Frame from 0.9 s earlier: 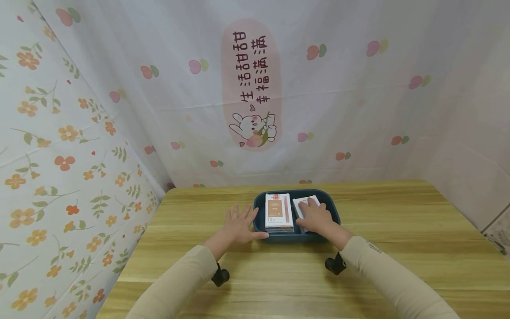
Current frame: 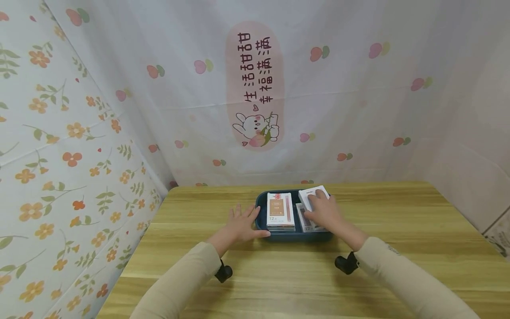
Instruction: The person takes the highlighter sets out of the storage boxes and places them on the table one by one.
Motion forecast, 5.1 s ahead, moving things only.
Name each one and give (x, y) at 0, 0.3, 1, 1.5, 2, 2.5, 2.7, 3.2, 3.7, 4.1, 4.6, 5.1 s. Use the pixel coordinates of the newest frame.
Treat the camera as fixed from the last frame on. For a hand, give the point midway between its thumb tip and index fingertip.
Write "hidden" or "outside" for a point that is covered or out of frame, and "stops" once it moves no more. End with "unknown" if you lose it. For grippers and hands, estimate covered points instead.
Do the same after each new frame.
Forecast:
blue-label highlighter set: (316, 206) (324, 205) (356, 214) (371, 228) (372, 249) (369, 264) (364, 266) (351, 272) (342, 272) (338, 272) (330, 273) (326, 272)
right hand: (311, 205) (318, 203) (347, 212) (364, 225) (365, 245) (359, 260) (355, 262) (341, 269) (334, 271) (329, 272) (322, 273) (317, 273)

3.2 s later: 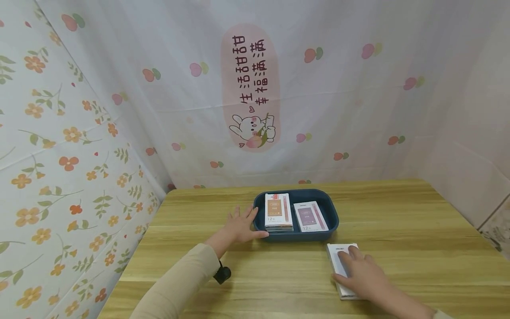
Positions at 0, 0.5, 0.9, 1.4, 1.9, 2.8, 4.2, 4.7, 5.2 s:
blue-label highlighter set: (349, 270) (340, 271) (336, 271) (328, 271) stops
right hand: (338, 267) (331, 269) (327, 270) (320, 272) (315, 272) (327, 237) (304, 214) stops

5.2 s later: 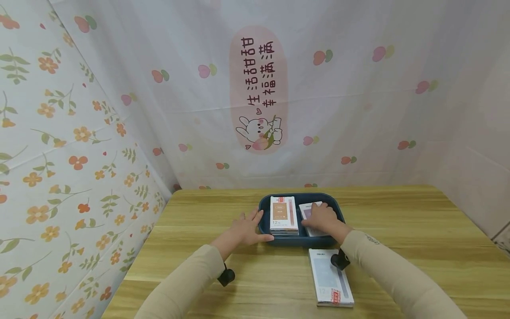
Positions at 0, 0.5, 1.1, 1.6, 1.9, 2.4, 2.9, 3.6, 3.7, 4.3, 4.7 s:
purple-label highlighter set: (316, 219) (315, 214) (329, 202) (352, 205) (366, 213) (374, 234) (376, 258) (376, 268) (376, 269) (370, 274) (366, 276)
right hand: (312, 216) (312, 209) (325, 197) (347, 200) (361, 208) (369, 227) (369, 247) (368, 258) (367, 259) (360, 262) (358, 265)

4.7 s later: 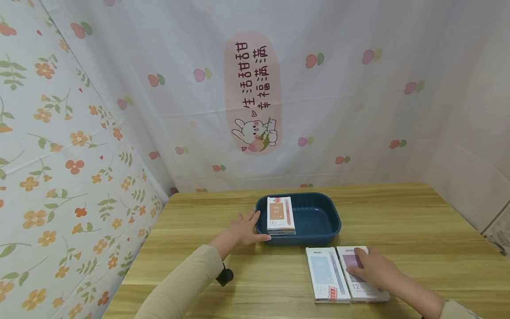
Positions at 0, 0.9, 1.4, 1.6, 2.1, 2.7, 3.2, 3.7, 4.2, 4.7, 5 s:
right hand: (353, 262) (351, 262) (352, 236) (348, 228) (329, 216) (320, 215) (323, 214) stops

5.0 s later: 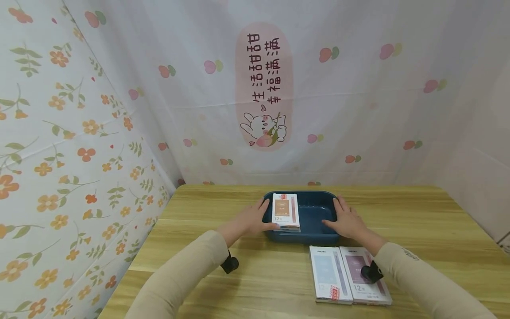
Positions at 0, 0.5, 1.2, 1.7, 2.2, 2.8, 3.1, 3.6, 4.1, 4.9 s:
left hand: (277, 214) (296, 209) (301, 211) (302, 210) (302, 211) (302, 209) (304, 210) (305, 212) (307, 214) (303, 215)

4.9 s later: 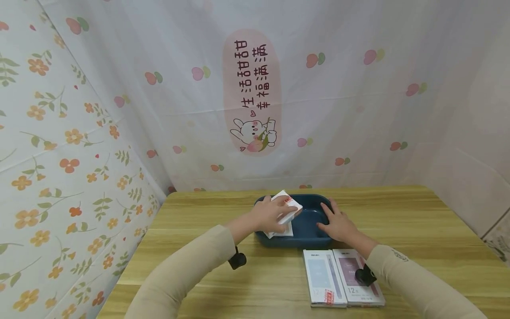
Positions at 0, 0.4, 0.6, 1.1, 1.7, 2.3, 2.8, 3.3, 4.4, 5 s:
orange-label highlighter set: (278, 213) (276, 225) (276, 233) (276, 250) (275, 266) (268, 276) (271, 278) (275, 280) (291, 277) (291, 277)
left hand: (295, 219) (291, 232) (292, 240) (290, 257) (290, 278) (284, 285) (286, 287) (282, 290) (300, 286) (302, 286)

